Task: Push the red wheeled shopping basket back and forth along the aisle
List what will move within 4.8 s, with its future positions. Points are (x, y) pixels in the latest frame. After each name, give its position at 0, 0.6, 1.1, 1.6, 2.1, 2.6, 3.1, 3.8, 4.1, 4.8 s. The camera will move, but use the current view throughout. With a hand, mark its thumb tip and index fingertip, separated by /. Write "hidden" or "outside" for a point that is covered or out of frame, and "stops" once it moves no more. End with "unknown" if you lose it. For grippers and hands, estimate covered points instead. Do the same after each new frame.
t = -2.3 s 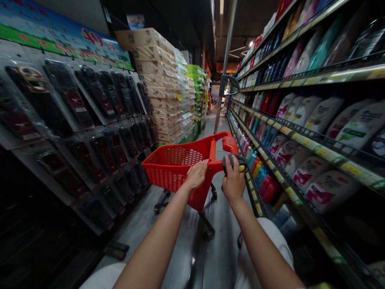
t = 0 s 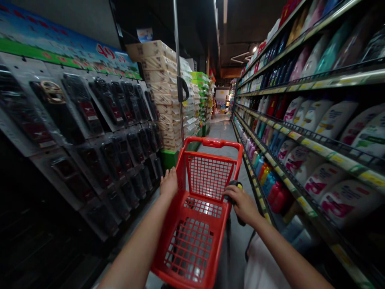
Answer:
red wheeled shopping basket: (200, 209) (204, 217) (205, 218) (202, 227) (202, 229) (201, 227) (201, 217) (198, 208) (195, 207) (194, 210)
gray and yellow cleaning cloth: (234, 191) (223, 164) (215, 162) (181, 164) (202, 165) (187, 165) (217, 164) (223, 147) (206, 144) (170, 148)
left hand: (174, 180)/(176, 169) (169, 194)/(171, 183) (166, 206)/(169, 190) (159, 216)/(161, 197) (160, 214)/(164, 196) (158, 217)/(162, 197) (172, 174)/(160, 165) (169, 171)/(160, 166) (169, 172)/(159, 167) (165, 175)/(159, 169)
right hand: (239, 206)/(222, 198) (230, 174)/(221, 160) (217, 167)/(213, 159) (185, 170)/(179, 167) (203, 167)/(199, 166) (191, 169)/(186, 167) (221, 168)/(215, 162) (229, 153)/(225, 145) (209, 145)/(207, 144) (170, 152)/(162, 150)

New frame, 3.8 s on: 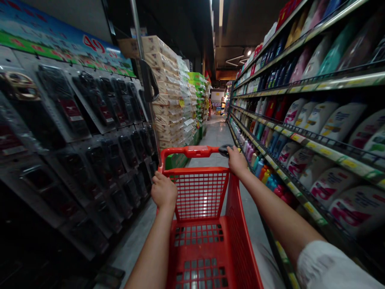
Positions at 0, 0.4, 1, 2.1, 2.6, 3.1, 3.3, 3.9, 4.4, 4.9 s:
gray and yellow cleaning cloth: (226, 150) (207, 148) (167, 152) (171, 151) (204, 151) (224, 150) (230, 155) (234, 181) (226, 145) (197, 146)
right hand: (233, 157)/(228, 149) (211, 148)/(208, 147) (168, 156)/(158, 155) (173, 158)/(169, 156) (211, 157)/(200, 157) (228, 155)/(223, 157) (233, 161)/(229, 163) (237, 194)/(232, 197) (234, 152)/(227, 139) (200, 148)/(198, 146)

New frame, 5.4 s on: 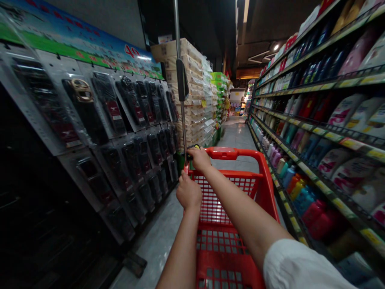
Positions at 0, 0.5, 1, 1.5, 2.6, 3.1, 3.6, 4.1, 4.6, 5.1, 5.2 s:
red wheeled shopping basket: (224, 223) (227, 227) (228, 227) (229, 228) (227, 230) (221, 232) (225, 233) (238, 242) (234, 237) (231, 231) (229, 230)
gray and yellow cleaning cloth: (194, 152) (206, 167) (201, 167) (248, 169) (249, 169) (203, 170) (191, 165) (193, 206) (212, 182) (190, 135) (188, 130)
left hand: (188, 179)/(183, 172) (188, 179)/(182, 171) (188, 178)/(184, 171) (189, 177)/(185, 169) (188, 176)/(184, 168) (184, 181)/(182, 172) (179, 182)/(187, 174) (166, 187)/(190, 176) unknown
right hand: (193, 156)/(186, 154) (210, 173)/(205, 169) (197, 172)/(194, 170) (251, 173)/(243, 167) (258, 181)/(244, 170) (203, 171)/(200, 171) (191, 173)/(183, 165) (200, 216)/(185, 203) (214, 185)/(207, 172) (189, 149)/(183, 127) (191, 142)/(184, 122)

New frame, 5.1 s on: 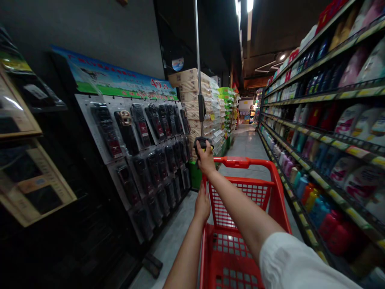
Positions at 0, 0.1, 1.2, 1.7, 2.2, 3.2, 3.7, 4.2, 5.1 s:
red wheeled shopping basket: (238, 229) (236, 228) (236, 228) (240, 231) (235, 226) (230, 224) stops
gray and yellow cleaning cloth: (202, 146) (200, 142) (205, 159) (224, 176) (226, 177) (238, 189) (250, 207) (219, 190) (210, 188)
left hand: (208, 193)/(203, 179) (208, 194)/(203, 179) (208, 192)/(204, 178) (207, 191)/(202, 176) (205, 190)/(200, 177) (201, 192)/(194, 180) stops
right hand: (201, 157)/(196, 140) (203, 152)/(197, 136) (207, 171)/(199, 157) (226, 185)/(218, 181) (223, 187)/(217, 180) (240, 202)/(232, 186) (246, 209)/(255, 201) (222, 204)/(217, 188) (211, 200)/(203, 190)

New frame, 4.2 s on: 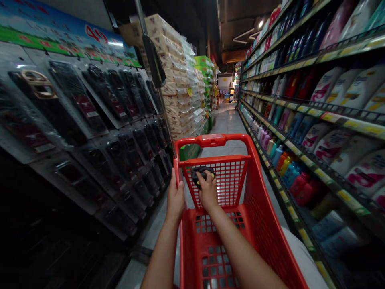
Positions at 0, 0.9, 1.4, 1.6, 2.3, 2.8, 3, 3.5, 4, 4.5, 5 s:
gray and yellow cleaning cloth: (202, 174) (193, 174) (233, 173) (198, 182) (237, 178) (212, 182) (204, 180) (210, 201) (202, 211) (204, 214) (194, 225)
right hand: (207, 189)/(201, 172) (194, 187)/(185, 177) (229, 184)/(229, 168) (206, 191)/(195, 181) (234, 188)/(239, 177) (213, 190)/(215, 179) (205, 192)/(198, 178) (209, 208)/(207, 210) (203, 214)/(199, 211) (208, 218)/(204, 217) (196, 236)/(192, 231)

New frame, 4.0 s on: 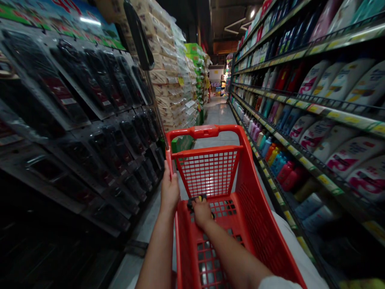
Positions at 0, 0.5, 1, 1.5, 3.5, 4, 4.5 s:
red wheeled shopping basket: (214, 201) (213, 203) (212, 205) (212, 204) hidden (217, 212) (215, 215)
gray and yellow cleaning cloth: (196, 202) (198, 205) (189, 216) (190, 206) (181, 206) (185, 217) (181, 216)
right hand: (198, 205)/(193, 203) (203, 208)/(199, 208) (192, 226)/(187, 222) (187, 218)/(186, 208) (176, 197)/(173, 190) (181, 217)/(176, 202) (182, 224)/(169, 207)

